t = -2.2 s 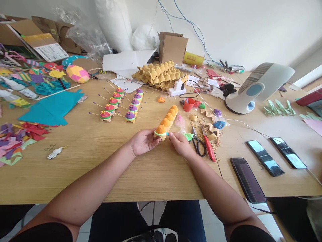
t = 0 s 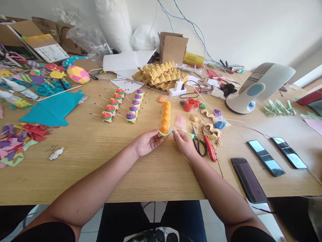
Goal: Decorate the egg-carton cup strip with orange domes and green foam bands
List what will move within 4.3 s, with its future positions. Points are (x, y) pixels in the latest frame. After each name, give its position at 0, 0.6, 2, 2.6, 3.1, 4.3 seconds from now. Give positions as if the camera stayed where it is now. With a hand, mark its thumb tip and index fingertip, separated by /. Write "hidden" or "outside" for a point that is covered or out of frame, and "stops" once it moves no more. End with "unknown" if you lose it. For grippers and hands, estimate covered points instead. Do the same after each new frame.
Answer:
small blue sculpting tool: (172, 131) (167, 135) (166, 135) (166, 136) (165, 137) (176, 128)
right hand: (173, 129)/(178, 140) (168, 134)/(175, 143) (167, 135)/(176, 144) (167, 136)/(177, 144) (167, 138)/(175, 146) (176, 128)/(180, 141)

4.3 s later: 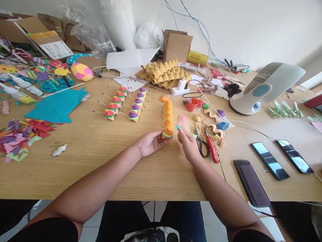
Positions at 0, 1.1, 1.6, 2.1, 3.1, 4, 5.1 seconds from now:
small blue sculpting tool: (178, 128) (180, 130) (181, 128) (175, 128) (169, 137) stops
right hand: (179, 128)/(182, 141) (179, 128)/(178, 133) (181, 127)/(181, 134) (175, 130)/(175, 137) (170, 136)/(179, 146) (170, 135)/(180, 144) (170, 136)/(181, 144)

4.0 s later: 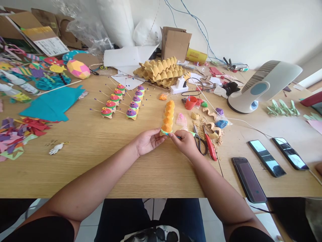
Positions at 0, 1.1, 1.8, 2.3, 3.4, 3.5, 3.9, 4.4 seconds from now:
small blue sculpting tool: (168, 134) (168, 133) (168, 133) (172, 130) (179, 126) (173, 128) (176, 129) (177, 128)
right hand: (168, 133)/(178, 142) (169, 134)/(180, 142) (168, 134)/(178, 142) (173, 130)/(181, 141) (176, 126)/(173, 135) (173, 128)/(172, 135) (170, 132)/(172, 134) (173, 130)/(175, 136)

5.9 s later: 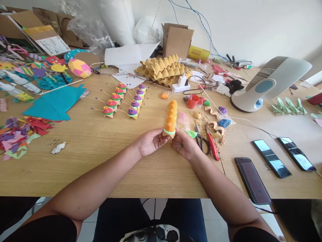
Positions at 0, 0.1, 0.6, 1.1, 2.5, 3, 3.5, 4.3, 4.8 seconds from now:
right hand: (175, 127)/(181, 137) (175, 127)/(181, 137) (175, 126)/(181, 138) (176, 127)/(181, 138) (169, 133)/(182, 142) stops

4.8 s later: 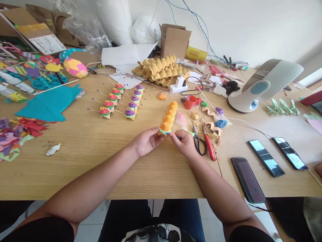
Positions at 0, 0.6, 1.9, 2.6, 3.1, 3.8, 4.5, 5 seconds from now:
small blue sculpting tool: (168, 133) (166, 134) (178, 130) stops
right hand: (167, 133)/(177, 143) (166, 134)/(177, 143) (168, 133)/(172, 136) (172, 128)/(176, 138) stops

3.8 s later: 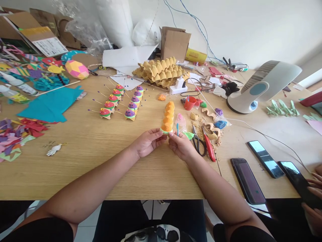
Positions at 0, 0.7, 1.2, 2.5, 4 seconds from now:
left hand: (164, 132)/(165, 130) (164, 131)/(165, 131) (162, 131)/(164, 131) (159, 127)/(163, 129) (162, 130)/(164, 131)

